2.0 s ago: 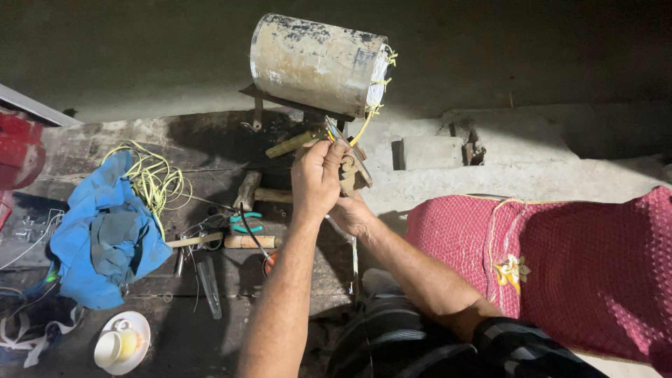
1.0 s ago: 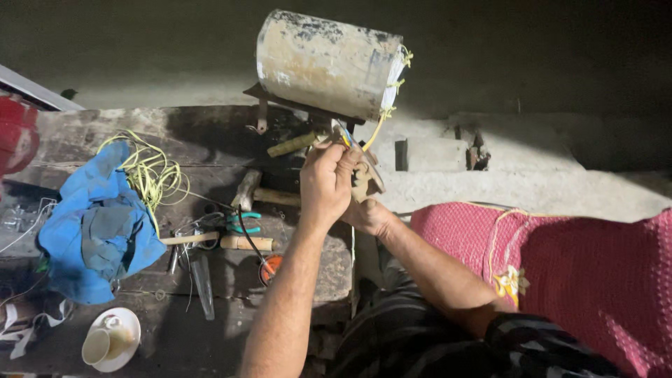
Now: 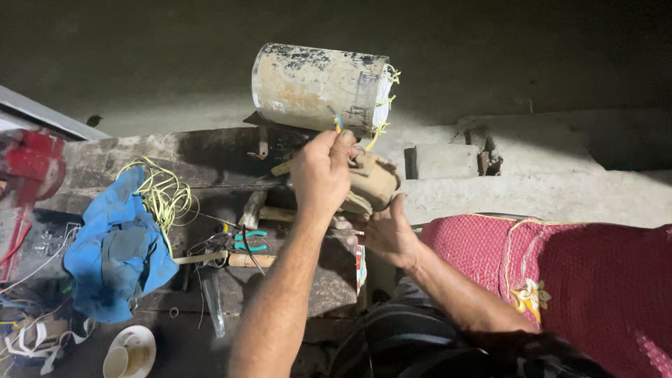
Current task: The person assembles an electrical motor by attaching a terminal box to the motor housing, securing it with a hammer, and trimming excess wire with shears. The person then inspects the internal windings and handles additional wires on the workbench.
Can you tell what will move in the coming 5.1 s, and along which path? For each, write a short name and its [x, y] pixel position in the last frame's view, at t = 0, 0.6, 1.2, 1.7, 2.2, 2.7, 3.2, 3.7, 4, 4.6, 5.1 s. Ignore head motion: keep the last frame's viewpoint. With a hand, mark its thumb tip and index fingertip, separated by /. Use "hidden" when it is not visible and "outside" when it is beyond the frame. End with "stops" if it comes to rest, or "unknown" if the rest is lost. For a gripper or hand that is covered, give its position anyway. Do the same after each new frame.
cast metal motor end cover: [370, 184] [386, 173] [400, 175] [430, 158] [417, 155] [433, 154] [428, 148] [424, 153] [423, 157] [422, 156] [412, 161]
yellow-sleeved cable with colored wires: [338, 126] [358, 96] [382, 88] [414, 103] [416, 100] [448, 121] [446, 145] [435, 145] [431, 152] [422, 172] [431, 152]
left hand: [348, 132]/[351, 142] [369, 106]/[365, 122] [393, 108]/[391, 124] [465, 146]/[457, 149] [444, 140]/[436, 144] [439, 154]/[439, 157] [412, 175]/[418, 193] [435, 182]/[417, 164] [435, 175]/[426, 168] [432, 184]/[428, 179] [442, 190]/[451, 178]
right hand: [405, 192]/[347, 194] [417, 190]/[378, 198] [425, 199]/[391, 198] [452, 162]/[418, 173] [448, 145]/[402, 165] [453, 144]/[420, 148] [442, 145]/[442, 125] [445, 142]/[411, 146] [442, 150]/[411, 155] [441, 149]/[409, 158] [427, 153]/[415, 147]

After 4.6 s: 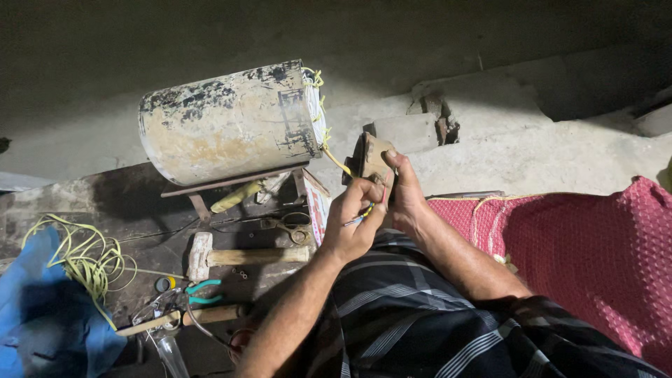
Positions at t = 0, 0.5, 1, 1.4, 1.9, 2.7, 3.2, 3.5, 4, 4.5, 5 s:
cylindrical motor housing: [229, 123] [229, 123] [229, 123] [229, 123] [229, 123] [229, 123] [248, 135] [250, 131] [255, 127] [249, 129] [249, 129]
cast metal motor end cover: [373, 162] [363, 168] [372, 148] [379, 137] [381, 143] [386, 132] [381, 130] [378, 124] [378, 113] [373, 108] [361, 91]
yellow-sleeved cable with colored wires: [363, 213] [366, 201] [363, 196] [368, 198] [375, 196] [381, 199] [381, 199] [381, 199] [381, 199] [381, 199] [423, 127]
left hand: [384, 202]/[379, 196] [393, 213]/[400, 200] [394, 220]/[402, 212] [397, 222]/[404, 215] [407, 230]/[416, 215] [334, 216]/[308, 202] [182, 144]/[156, 125] [168, 119]/[160, 105] [190, 79]/[183, 99] [315, 113]/[303, 82] [418, 130]/[423, 126]
right hand: [392, 153]/[360, 164] [377, 160]/[365, 151] [383, 152]/[390, 125] [385, 156]/[405, 103] [395, 156]/[404, 118] [402, 148]/[410, 99] [403, 130]/[401, 99] [405, 108]/[395, 94] [408, 71]/[388, 73] [402, 67]/[375, 72] [388, 74]/[363, 85]

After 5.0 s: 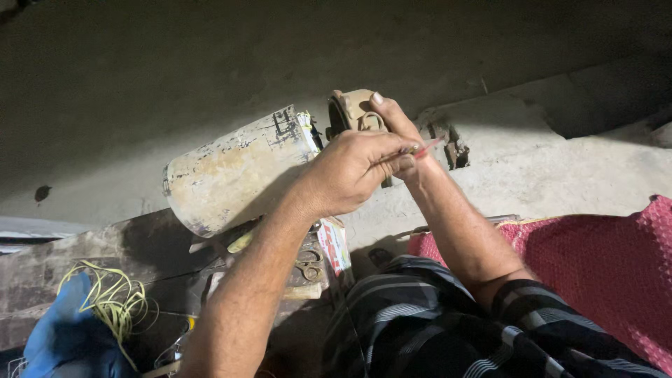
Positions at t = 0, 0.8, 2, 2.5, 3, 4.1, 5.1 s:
cast metal motor end cover: [357, 116] [360, 119] [393, 136] [394, 137] [397, 131] [388, 112] [381, 196]
yellow-sleeved cable with colored wires: [412, 150] [357, 117] [434, 139] [434, 139] [434, 139] [434, 139] [463, 225]
left hand: [409, 152]/[415, 147] [365, 125]/[374, 147] [396, 105]/[389, 87] [362, 149]/[366, 155] [368, 147]/[372, 146] [407, 148]/[407, 110] [463, 227]/[457, 227]
right hand: [381, 98]/[359, 109] [368, 86]/[365, 95] [411, 86]/[382, 96] [421, 107]/[393, 110] [432, 102]/[395, 96] [428, 109]/[402, 115] [431, 192]/[414, 176]

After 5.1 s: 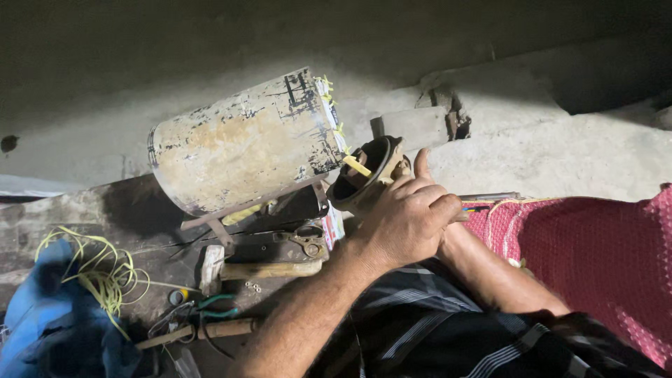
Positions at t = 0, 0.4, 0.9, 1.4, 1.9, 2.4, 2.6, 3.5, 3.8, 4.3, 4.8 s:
cast metal motor end cover: [370, 176] [400, 131] [383, 125] [384, 134] [397, 121] [407, 121] [398, 108] [372, 151] [368, 160] [356, 152] [359, 145]
yellow-sleeved cable with colored wires: [458, 214] [408, 186] [401, 175] [394, 173] [406, 196] [406, 196] [406, 196] [406, 196] [406, 196] [380, 44] [343, 5]
left hand: [457, 215]/[450, 214] [452, 234]/[452, 231] [453, 220]/[456, 215] [435, 239]/[427, 225] [347, 173]/[383, 171] [373, 167]/[387, 147] [382, 176]/[405, 166] [386, 199]/[354, 182] [390, 185]/[364, 187] [383, 178]/[356, 188] [375, 172]/[347, 187]
right hand: [422, 174]/[405, 155] [437, 128]/[389, 121] [419, 112]/[407, 85] [423, 114]/[394, 115] [444, 138]/[428, 72] [471, 139]/[443, 67] [455, 133]/[420, 50] [413, 115]/[366, 121] [399, 125]/[368, 137] [405, 61]/[383, 80] [391, 25]/[375, 59]

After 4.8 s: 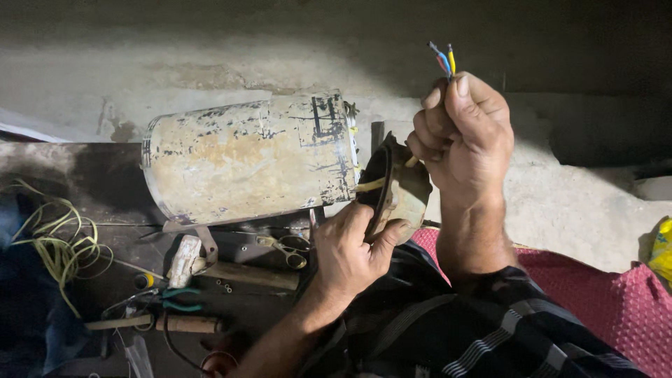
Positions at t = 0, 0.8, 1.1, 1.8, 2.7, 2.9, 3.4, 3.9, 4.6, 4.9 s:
cylindrical motor housing: [248, 160] [248, 160] [248, 160] [248, 160] [248, 160] [248, 160] [248, 160] [238, 187] [237, 176] [245, 166]
cast metal motor end cover: [395, 189] [396, 190] [402, 192] [393, 209] [389, 185] [398, 182] [395, 155] [386, 160] [378, 155] [379, 150]
yellow-sleeved cable with colored wires: [447, 71] [423, 78] [421, 44] [329, 316] stops
left hand: [407, 222]/[372, 228] [395, 213]/[369, 214] [398, 215]/[366, 226] [387, 234]/[377, 215] [368, 236]/[355, 223] [358, 232]/[353, 215] [372, 226]/[352, 225] [173, 171]/[130, 143] [169, 153]/[163, 123] [164, 141]/[162, 114]
right hand: [469, 83]/[439, 111] [449, 81]/[438, 118] [445, 46]/[423, 87] [444, 211]/[383, 200] [428, 183]/[420, 141] [406, 206]/[434, 145] [398, 202]/[438, 108] [396, 192]/[411, 103] [388, 184]/[395, 98] [387, 177]/[394, 97]

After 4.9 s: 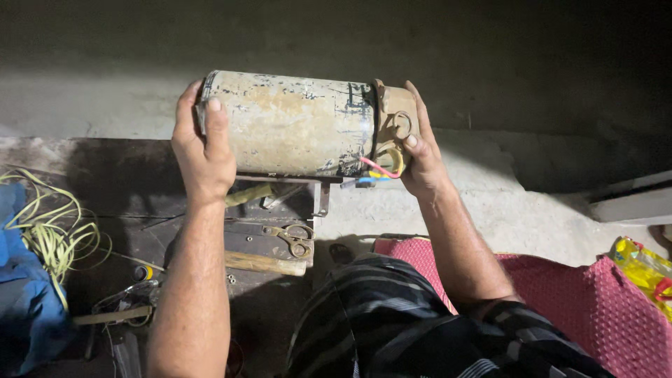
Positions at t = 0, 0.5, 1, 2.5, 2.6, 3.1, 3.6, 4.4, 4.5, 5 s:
cylindrical motor housing: [290, 124] [294, 127] [290, 135] [281, 108] [301, 91] [353, 115] [267, 110] [229, 144] [227, 141] [224, 138]
cast metal motor end cover: [395, 126] [393, 150] [391, 155] [418, 136] [430, 119] [439, 123] [398, 143] [385, 159] [385, 156] [387, 152]
wooden-handled hammer: [244, 260] [244, 260] [244, 260] [244, 260] [244, 260] [250, 262] [255, 264] [527, 139] [485, 134] [447, 126]
left hand: [214, 106]/[209, 87] [220, 81]/[222, 97] [239, 79]/[234, 105] [402, 172]/[416, 105] [408, 160]/[424, 96] [424, 151]/[416, 115] [379, 179]/[394, 73] [367, 196]/[376, 74] [367, 194]/[376, 72] [369, 193]/[380, 67]
right hand: [406, 142]/[405, 86] [419, 121]/[393, 101] [428, 157]/[403, 116] [434, 125]/[426, 94] [456, 141]/[459, 127] [264, 258]/[254, 234] [291, 279]/[284, 240] [459, 144]/[470, 133] [424, 149]/[443, 123] [415, 153]/[420, 127]

